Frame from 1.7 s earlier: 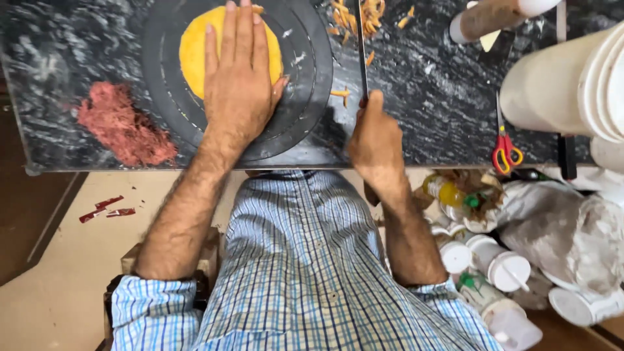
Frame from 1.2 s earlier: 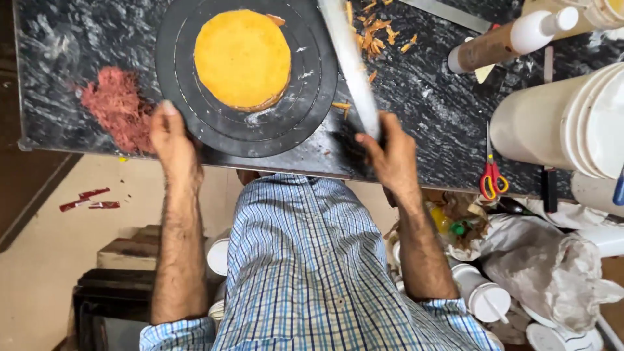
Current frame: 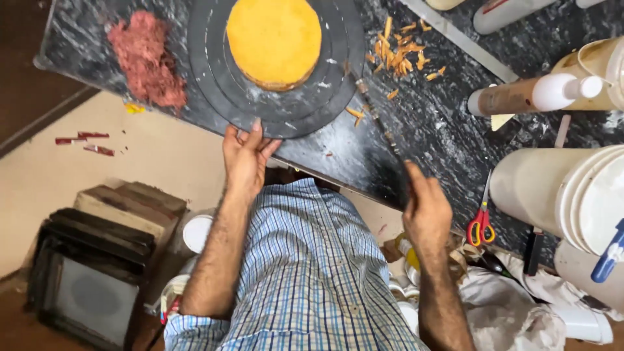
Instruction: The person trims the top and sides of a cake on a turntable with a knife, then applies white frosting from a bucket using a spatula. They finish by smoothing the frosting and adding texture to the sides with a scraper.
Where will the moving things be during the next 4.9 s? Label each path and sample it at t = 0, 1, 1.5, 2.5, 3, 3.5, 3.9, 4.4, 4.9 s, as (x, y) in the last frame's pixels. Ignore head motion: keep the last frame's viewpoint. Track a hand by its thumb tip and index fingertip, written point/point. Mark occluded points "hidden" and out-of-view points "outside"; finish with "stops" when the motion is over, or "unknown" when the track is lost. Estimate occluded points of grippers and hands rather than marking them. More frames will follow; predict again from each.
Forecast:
round yellow layer cake: (274, 43) (314, 51) (320, 52) (307, 51) (312, 44) (313, 45) (318, 52) (298, 42) (296, 49)
dark round cake turntable: (276, 57) (298, 53) stops
long wooden-handled knife: (387, 135) (425, 131) stops
left hand: (257, 125)/(252, 121) (294, 40)/(271, 13) (322, 44)/(291, 3) (287, 34)/outside (265, 17)/outside (272, 36)/(256, 8) (316, 46)/(287, 14) (342, 113)/(327, 17) (317, 161)/(290, 90)
right hand: (414, 190)/(411, 166) (380, 44)/(380, 13) (352, 50)/(368, 12) (330, 64)/(358, 25) (351, 61)/(384, 24) (374, 35)/outside (345, 68)/(372, 16) (408, 47)/outside (459, 44)/(507, 16)

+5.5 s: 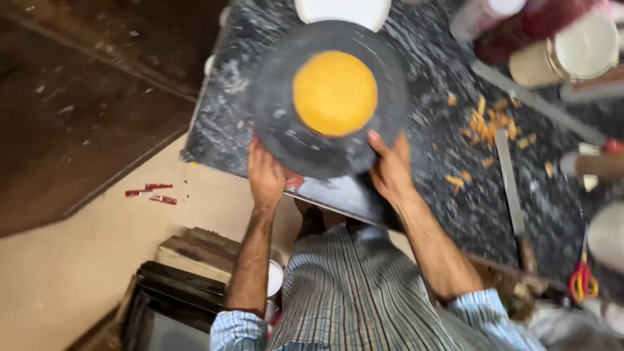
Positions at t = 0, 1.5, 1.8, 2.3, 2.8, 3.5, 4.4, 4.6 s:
round yellow layer cake: (335, 93) (292, 96) stops
dark round cake turntable: (330, 99) (286, 105) stops
long wooden-handled knife: (513, 200) (588, 256) (596, 245) (550, 169) (514, 201) (449, 136) (374, 263) (404, 285)
pile of cake trimmings: (491, 124) (491, 124) (491, 124) (438, 143) (422, 157) (399, 141) (320, 222) (313, 230)
dark baking tray of cake scraps: hidden hidden hidden hidden hidden (290, 208) (319, 222) (305, 225)
left hand: (274, 158)/(270, 142) (262, 208)/(263, 206) (285, 234)/(288, 230) (274, 255)/(278, 251) (283, 159)/(285, 160) (273, 226)/(272, 223) (295, 262)/(297, 258) (283, 272)/(285, 268)
right hand: (371, 135)/(380, 120) (537, 270)/(547, 259) (547, 264)/(555, 244) (537, 206)/(536, 190) (512, 234)/(518, 222) (465, 153)/(460, 144) (411, 273)/(391, 259) (453, 305)/(426, 282)

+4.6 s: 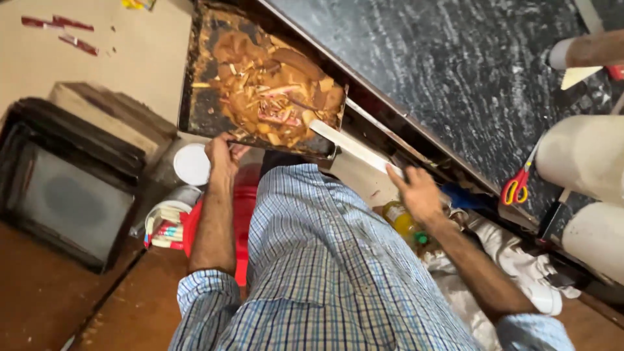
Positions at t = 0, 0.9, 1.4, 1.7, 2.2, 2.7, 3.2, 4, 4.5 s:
long wooden-handled knife: (366, 154) (368, 156) (434, 8) outside stops
reddish cleaning rag: outside outside outside outside (318, 1) (397, 54) (433, 45) stops
pile of cake trimmings: (273, 98) (226, 75) hidden hidden hidden hidden hidden hidden hidden
dark baking tray of cake scraps: (263, 83) (217, 60) outside hidden hidden hidden hidden hidden hidden
blue-handled icing spatula: outside outside outside outside outside outside outside (593, 131) (602, 133)
left hand: (229, 133)/(232, 130) (189, 115)/(192, 112) (208, 10)/(215, 3) outside outside outside outside outside outside
right hand: (406, 192)/(387, 165) (396, 179)/(397, 194) (438, 73)/(443, 52) (451, 25)/(461, 8) (397, 50)/(405, 35) (446, 55)/(445, 51) (487, 79)/(526, 50) (574, 171)/(609, 167) (578, 174)/(603, 162)

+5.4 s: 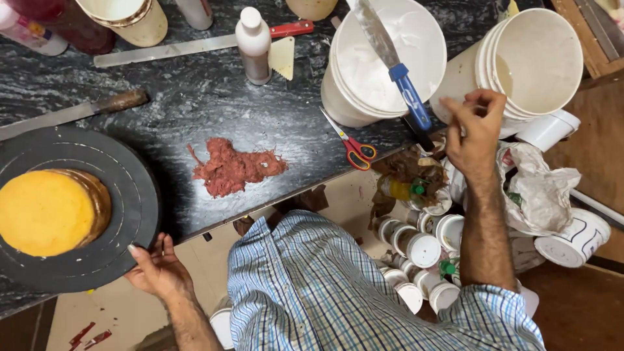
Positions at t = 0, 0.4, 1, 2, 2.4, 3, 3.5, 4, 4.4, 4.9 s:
round yellow layer cake: (53, 213) (51, 212) (58, 205) (55, 205) (54, 201) (48, 202) (58, 201) stops
dark round cake turntable: (70, 209) (70, 208) (77, 201) (73, 202) (74, 199) (68, 199) (61, 197) stops
blue-handled icing spatula: (393, 62) (393, 61) (405, 63) (406, 51) (405, 48) (401, 48) (389, 40) (495, 89) (444, 131) (339, 131)
white plastic frosting bucket: (382, 60) (382, 60) (382, 60) (382, 60) (382, 60) (382, 60) (382, 60) (372, 51) (350, 79) (318, 99)
left hand: (130, 247)/(120, 242) (132, 246)/(119, 241) (136, 240)/(125, 235) (133, 240)/(119, 238) (131, 239)/(116, 235) (129, 238)/(114, 232) (288, 196)/(282, 184) (339, 41)/(313, 50) (367, 85)/(347, 51) (302, 108)/(287, 70)
right hand: (446, 117)/(442, 95) (395, 126)/(405, 80) (404, 132)/(423, 89) (439, 117)/(457, 88) (424, 98)/(419, 81) (469, 106)/(444, 75) (388, 64)/(399, 18) (501, 133)/(504, 91) (450, 143)/(430, 109) (355, 163)/(350, 137)

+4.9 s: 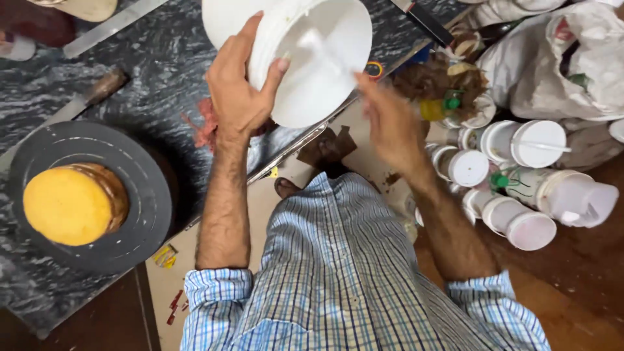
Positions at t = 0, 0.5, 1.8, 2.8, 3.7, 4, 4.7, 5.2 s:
round yellow layer cake: (74, 205) (74, 205) (74, 205) (74, 205) (102, 200) (109, 202) (112, 192) (118, 184)
dark round cake turntable: (92, 197) (92, 197) (92, 197) (112, 207) (94, 235) (97, 242) (90, 242) (90, 240)
blue-handled icing spatula: (346, 70) (370, 92) (453, 133) (182, 130) (185, 141) (204, 161) (196, 162) (203, 166)
white plastic frosting bucket: (293, 54) (303, 79) (380, 97) (267, 84) stops
left hand: (289, 59)/(258, 13) (273, 81)/(247, 46) (386, 113)/(370, 63) (211, 224)/(198, 211) (207, 231)/(201, 214) (174, 252)/(160, 244) (189, 240)/(174, 231) (207, 235)/(187, 221)
right hand: (370, 110)/(359, 79) (359, 88)/(337, 69) (467, 153)/(431, 134) (238, 219)/(199, 214) (218, 180)/(180, 177) (224, 197)/(192, 191) (224, 202)/(188, 198) (233, 210)/(201, 199)

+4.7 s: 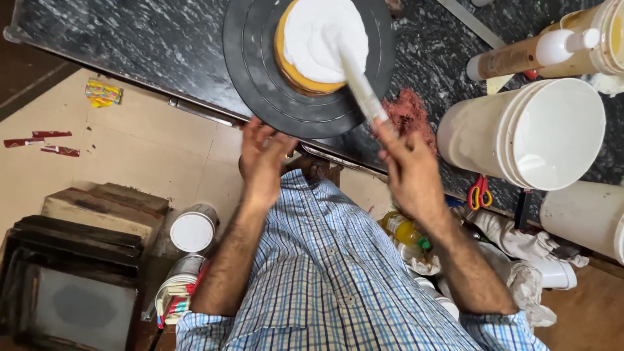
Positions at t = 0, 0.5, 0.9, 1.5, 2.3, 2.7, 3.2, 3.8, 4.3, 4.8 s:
round yellow layer cake: (321, 45) (328, 46) (327, 45) (322, 46) (261, 57) stops
dark round cake turntable: (308, 57) (311, 57) (313, 60) (314, 58) (282, 55) stops
blue-handled icing spatula: (369, 102) (362, 109) (375, 99) (356, 116) (476, 266) (506, 193) (506, 230) (479, 189) (468, 264) (435, 252)
white plastic frosting bucket: (527, 134) (527, 134) (527, 134) (527, 134) (543, 150) (538, 145) (547, 164) (525, 159) (524, 171) (539, 180)
left hand: (281, 136)/(264, 114) (297, 149)/(285, 121) (276, 139)/(256, 117) (308, 157)/(293, 135) (490, 126)/(464, 114) (473, 126)/(460, 116) (492, 176)/(473, 150) (485, 164)/(459, 144) (492, 181)/(471, 153) (511, 184)/(493, 156)
right hand: (381, 150)/(377, 121) (371, 161)/(370, 130) (386, 148)/(381, 115) (372, 153)/(356, 124) (475, 289)/(469, 278) (485, 196)/(496, 196) (524, 277)/(528, 257) (465, 220)/(478, 203) (465, 302)/(469, 271) (446, 272)/(441, 251)

